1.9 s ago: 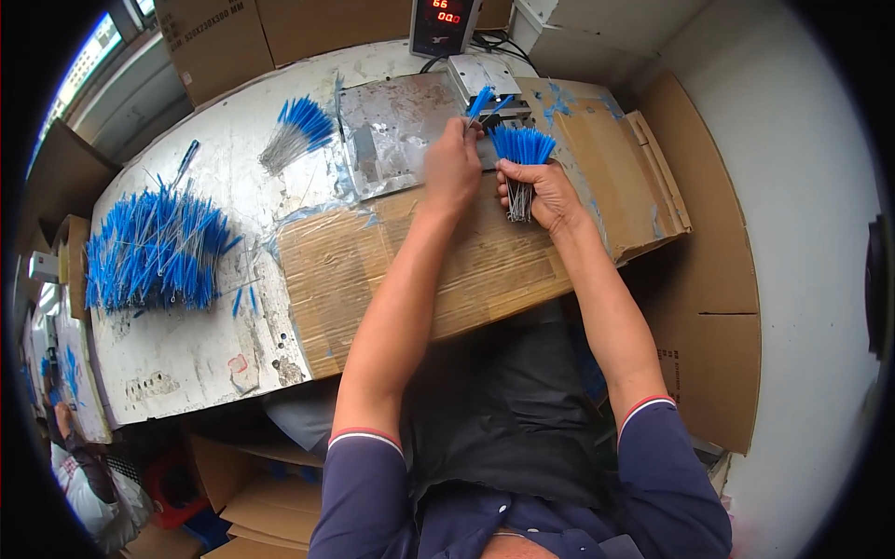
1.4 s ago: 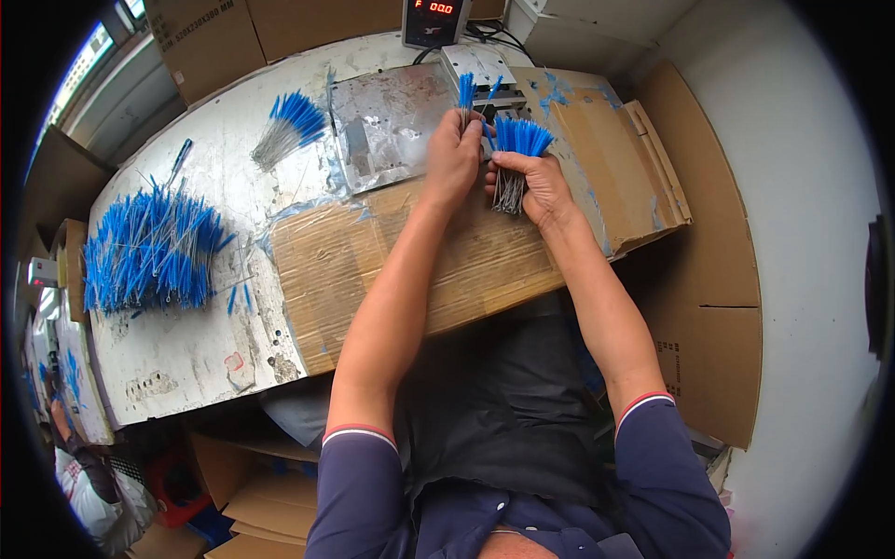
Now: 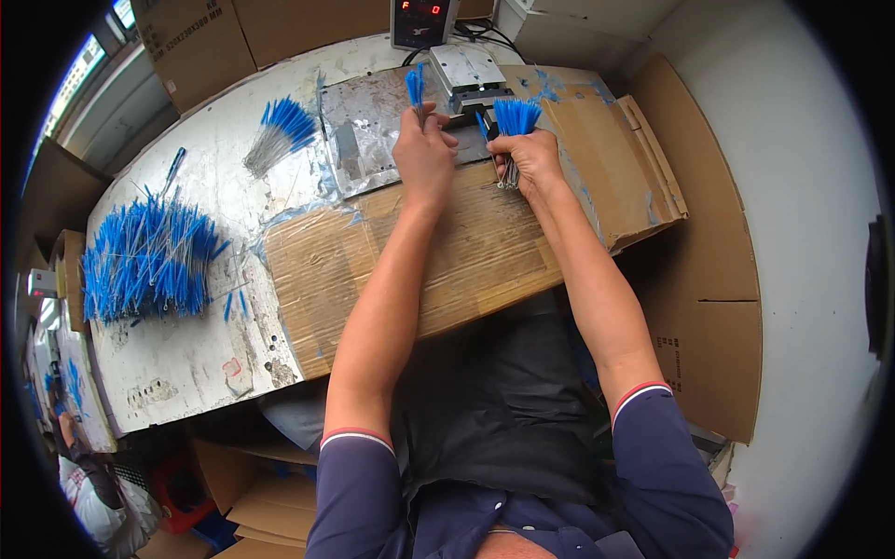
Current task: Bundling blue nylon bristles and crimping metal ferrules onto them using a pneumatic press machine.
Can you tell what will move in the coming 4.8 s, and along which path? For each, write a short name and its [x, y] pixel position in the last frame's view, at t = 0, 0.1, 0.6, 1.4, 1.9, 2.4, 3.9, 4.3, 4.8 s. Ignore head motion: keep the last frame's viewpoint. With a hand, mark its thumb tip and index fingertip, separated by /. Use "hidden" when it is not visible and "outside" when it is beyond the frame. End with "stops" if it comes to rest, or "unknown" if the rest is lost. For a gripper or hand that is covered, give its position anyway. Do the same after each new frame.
large bundle of blue-tipped wire brushes: [515, 129] [516, 127] [520, 127] [521, 141] [516, 124] [517, 127] [524, 143] [511, 148] [517, 148]
small bunch of blue-tipped wire brushes: [417, 94] [418, 92] [449, 101] [471, 120] [441, 100] [436, 100] [465, 116] [467, 106] [458, 101]
left hand: [434, 116]/[437, 108] [432, 117]/[434, 109] [433, 118]/[434, 101] [454, 135]/[453, 128] [433, 124]/[427, 120] [433, 114]/[425, 114] [445, 140]/[449, 128] [465, 122]/[464, 118] [468, 123]/[468, 120]

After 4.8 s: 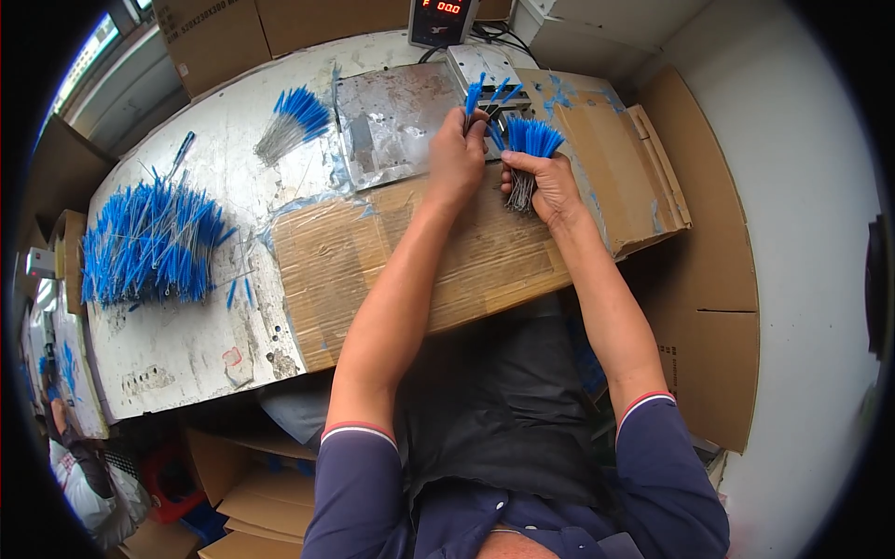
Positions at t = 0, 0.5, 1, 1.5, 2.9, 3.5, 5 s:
large bundle of blue-tipped wire brushes: [530, 151] [526, 149] [531, 135] [536, 138] [527, 131] stops
small bunch of blue-tipped wire brushes: [474, 101] [466, 100] [430, 95] [470, 102] [464, 107] [482, 120] [448, 98]
left hand: [482, 123]/[483, 120] [470, 118]/[470, 115] [443, 111]/[443, 111] [459, 120]/[455, 113] [447, 118]/[445, 107] [461, 136]/[463, 123] [439, 125]/[432, 110]
right hand: [506, 154]/[508, 152] [502, 152]/[506, 147] [508, 136]/[515, 135] [513, 135]/[518, 135] [503, 137]/[507, 142] [510, 133]/[510, 132] [501, 140]/[509, 136]

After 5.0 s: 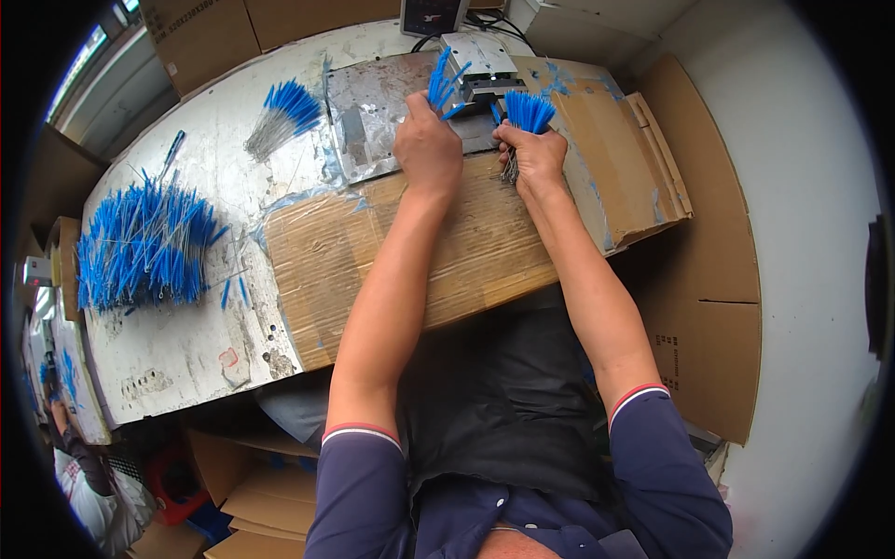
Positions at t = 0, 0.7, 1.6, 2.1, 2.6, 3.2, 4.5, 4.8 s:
small bunch of blue-tipped wire brushes: [441, 87] [468, 98] [448, 86] [443, 84] [473, 99] [481, 107] [445, 83] [426, 81]
left hand: [432, 115]/[425, 99] [450, 119]/[449, 102] [433, 116]/[434, 98] [429, 111]/[429, 95] [452, 116]/[453, 104] [456, 125]/[460, 111] [456, 105]/[455, 102] [444, 103]/[440, 102]

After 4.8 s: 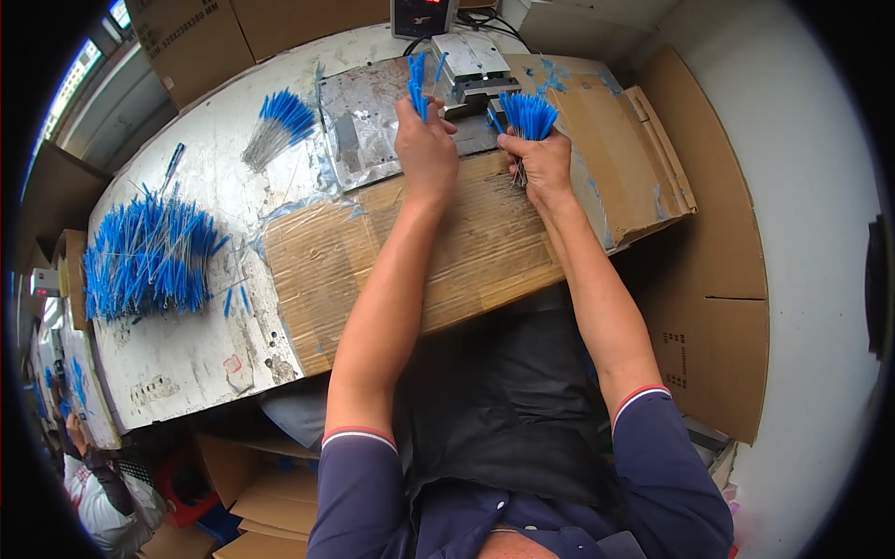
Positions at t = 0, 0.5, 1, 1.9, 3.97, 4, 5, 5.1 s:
small bunch of blue-tipped wire brushes: [418, 85] [418, 89] [463, 101] [433, 89] [446, 94] [446, 94] [462, 102] [464, 102]
left hand: [437, 106]/[434, 105] [422, 103]/[418, 101] [448, 121]/[446, 107] [425, 116]/[421, 113] [426, 118]/[424, 103] [426, 118]/[424, 103] [443, 120]/[442, 106] [443, 122]/[443, 108]

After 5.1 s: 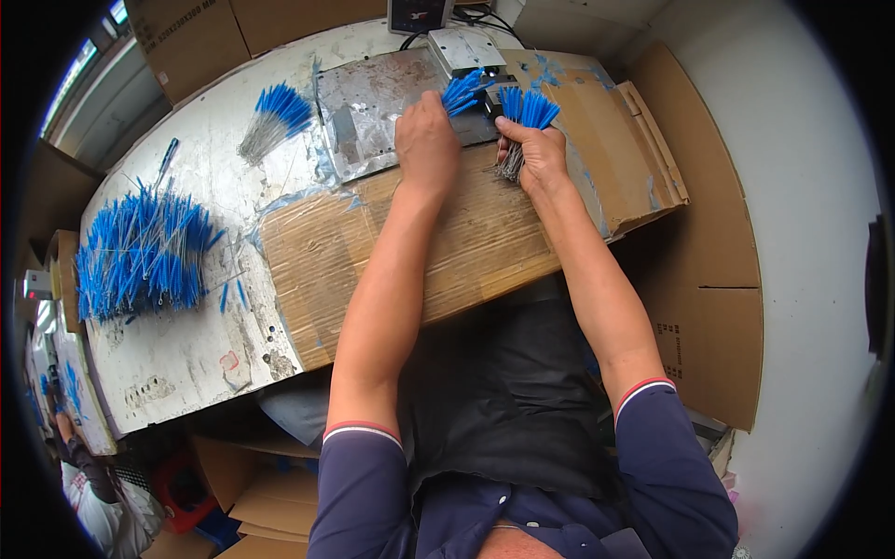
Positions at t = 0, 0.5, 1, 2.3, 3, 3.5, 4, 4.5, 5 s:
large bundle of blue-tipped wire brushes: [526, 120] [528, 124] [513, 113] [515, 115] [528, 123] [505, 131] [518, 131] [520, 130] [511, 131]
small bunch of blue-tipped wire brushes: [460, 95] [469, 104] [432, 79] [448, 88] [468, 105] [464, 91] [450, 86] [409, 81] [435, 84]
left hand: [440, 115]/[440, 101] [443, 119]/[448, 109] [419, 110]/[419, 88] [428, 115]/[430, 99] [443, 120]/[445, 107] [446, 113]/[446, 99] [457, 101]/[456, 101] [424, 100]/[420, 101] [448, 102]/[444, 106]
right hand: [497, 121]/[504, 122] [500, 127]/[507, 126] [484, 120]/[493, 120] [488, 114]/[495, 120] [503, 118]/[507, 120] [476, 139]/[482, 137] [498, 129]/[496, 131] [489, 132]/[497, 134] [479, 139]/[488, 130]

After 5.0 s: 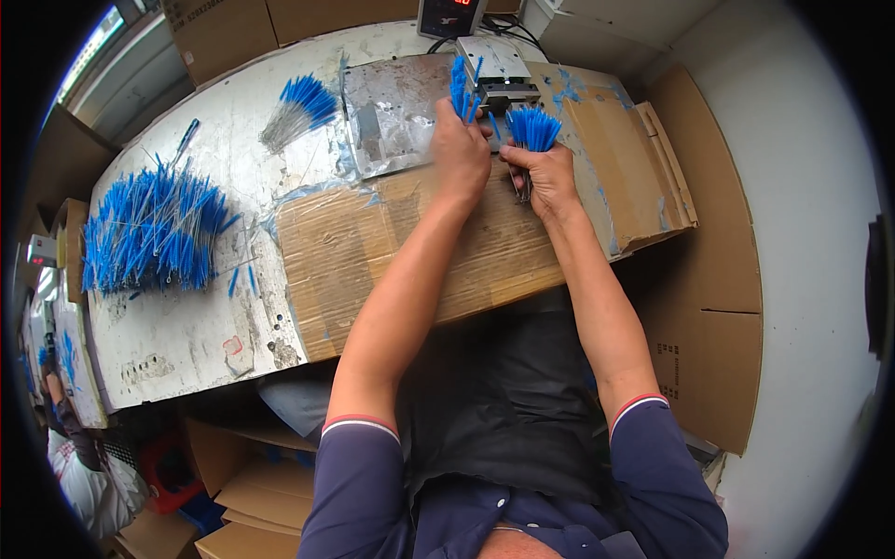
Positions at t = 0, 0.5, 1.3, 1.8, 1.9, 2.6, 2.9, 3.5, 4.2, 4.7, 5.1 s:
large bundle of blue-tipped wire brushes: [531, 143] [539, 126] [547, 133] [545, 139] [544, 137] [537, 125] [544, 131] [542, 135] [538, 125] [542, 129] [547, 135]
small bunch of blue-tipped wire brushes: [461, 89] [438, 86] [486, 96] [490, 104] [489, 103] [449, 83] [473, 91] [490, 104] [467, 89] [482, 96] [488, 99]
left hand: [472, 109]/[468, 112] [448, 100]/[443, 103] [468, 125]/[469, 110] [470, 124]/[473, 115] [469, 123]/[473, 114] [445, 109]/[441, 93] [456, 122]/[458, 106] [467, 125]/[470, 112] [453, 116]/[452, 105] [464, 116]/[463, 107] [467, 120]/[466, 109]
right hand: [500, 147]/[510, 139] [507, 134]/[517, 131] [527, 126]/[532, 127] [522, 138]/[526, 136] [520, 140]/[523, 139] [510, 126]/[517, 129] [522, 123]/[523, 129] [518, 130]/[520, 132] [509, 127]/[514, 132] [520, 124]/[520, 127] [521, 132]/[526, 133]

